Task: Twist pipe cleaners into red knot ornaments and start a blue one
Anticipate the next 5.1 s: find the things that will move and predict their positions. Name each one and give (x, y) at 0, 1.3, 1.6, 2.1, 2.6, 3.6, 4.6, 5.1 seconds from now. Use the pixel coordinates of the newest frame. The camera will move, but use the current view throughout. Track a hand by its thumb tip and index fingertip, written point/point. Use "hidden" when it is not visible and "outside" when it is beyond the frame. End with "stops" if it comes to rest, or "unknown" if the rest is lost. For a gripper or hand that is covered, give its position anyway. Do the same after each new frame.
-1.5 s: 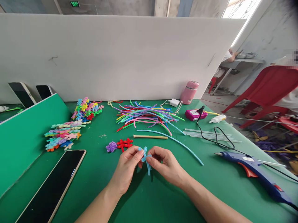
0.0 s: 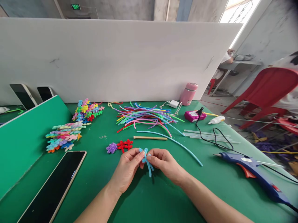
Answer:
light blue pipe cleaner knot: (145, 157) (141, 155) (140, 153) (141, 157) (143, 155) (138, 154) (143, 155) (138, 154)
left hand: (145, 152)/(145, 158) (141, 151)/(140, 157) (140, 149)/(138, 156) (143, 152)/(142, 158) (144, 153)/(141, 166) (142, 149)/(138, 159) (148, 155)/(146, 166) (142, 149)/(137, 160)
right hand: (147, 156)/(149, 164) (150, 152)/(148, 154) (147, 162)/(142, 154) (147, 161)/(143, 158) (149, 157)/(148, 162) (148, 158)/(145, 149) (147, 155)/(150, 162) (153, 154)/(148, 148)

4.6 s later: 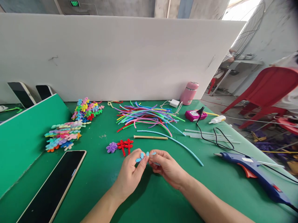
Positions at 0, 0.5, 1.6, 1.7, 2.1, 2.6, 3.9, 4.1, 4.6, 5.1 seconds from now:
left hand: (149, 155)/(147, 166) (143, 149)/(138, 160) (141, 149)/(142, 161) (138, 148)/(141, 159) (142, 152)/(142, 161) (140, 150)/(141, 160) (141, 149)/(136, 159) (141, 149)/(136, 158) (145, 152)/(141, 160) (145, 154)/(141, 165)
right hand: (148, 155)/(151, 162) (153, 154)/(148, 148) (148, 153)/(151, 161) (149, 154)/(151, 162) (147, 160)/(150, 165) (149, 155)/(153, 161) (152, 149)/(149, 152) (151, 156)/(146, 148) (148, 159)/(147, 160) (146, 154)/(151, 163)

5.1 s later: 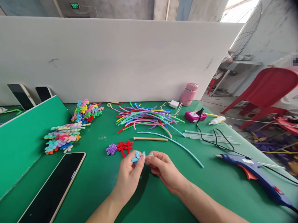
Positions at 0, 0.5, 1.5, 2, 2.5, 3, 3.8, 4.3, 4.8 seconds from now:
light blue pipe cleaner knot: (138, 157) (138, 156) (139, 155) (139, 156) (137, 152) (142, 151) (143, 154) (142, 154) (142, 156)
left hand: (145, 156)/(141, 168) (142, 153)/(138, 161) (146, 155)/(144, 163) (145, 156)/(145, 164) (142, 149)/(138, 157) (150, 150)/(146, 155) (150, 154)/(149, 161) (146, 153)/(144, 159) (148, 154)/(144, 163)
right hand: (146, 157)/(151, 165) (146, 164)/(145, 149) (147, 159)/(150, 169) (146, 156)/(152, 167) (150, 158)/(145, 150) (152, 157)/(152, 157) (152, 154)/(156, 164) (154, 161)/(151, 156) (154, 164)/(150, 158)

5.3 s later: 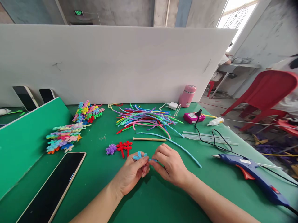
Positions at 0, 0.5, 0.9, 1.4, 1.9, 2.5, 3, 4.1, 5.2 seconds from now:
left hand: (150, 156)/(143, 163) (150, 154)/(147, 163) (146, 153)/(141, 160) (148, 154)/(141, 162) (149, 154)/(146, 162) (147, 151)/(147, 157) (142, 149)/(140, 156) (147, 153)/(148, 154) (145, 152)/(142, 157)
right hand: (152, 161)/(153, 164) (150, 153)/(155, 164) (149, 158)/(147, 158) (150, 161)/(150, 161) (151, 153)/(156, 164) (151, 152)/(155, 162) (153, 158)/(148, 150) (152, 151)/(156, 159) (152, 159)/(148, 154)

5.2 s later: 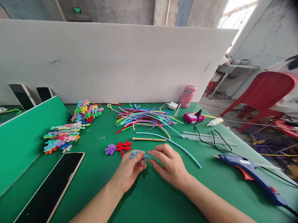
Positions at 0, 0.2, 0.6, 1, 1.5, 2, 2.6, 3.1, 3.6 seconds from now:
left hand: (145, 152)/(142, 158) (147, 154)/(143, 160) (149, 154)/(143, 163) (149, 156)/(147, 164) (139, 147)/(147, 157) (143, 151)/(142, 159) (146, 154)/(145, 160) (147, 154)/(148, 159) (148, 154)/(147, 163)
right hand: (152, 160)/(148, 154) (153, 159)/(149, 157) (153, 159)/(152, 160) (152, 157)/(154, 164) (150, 153)/(154, 162) (153, 156)/(148, 156) (152, 159)/(152, 162) (152, 154)/(158, 160) (155, 155)/(160, 158)

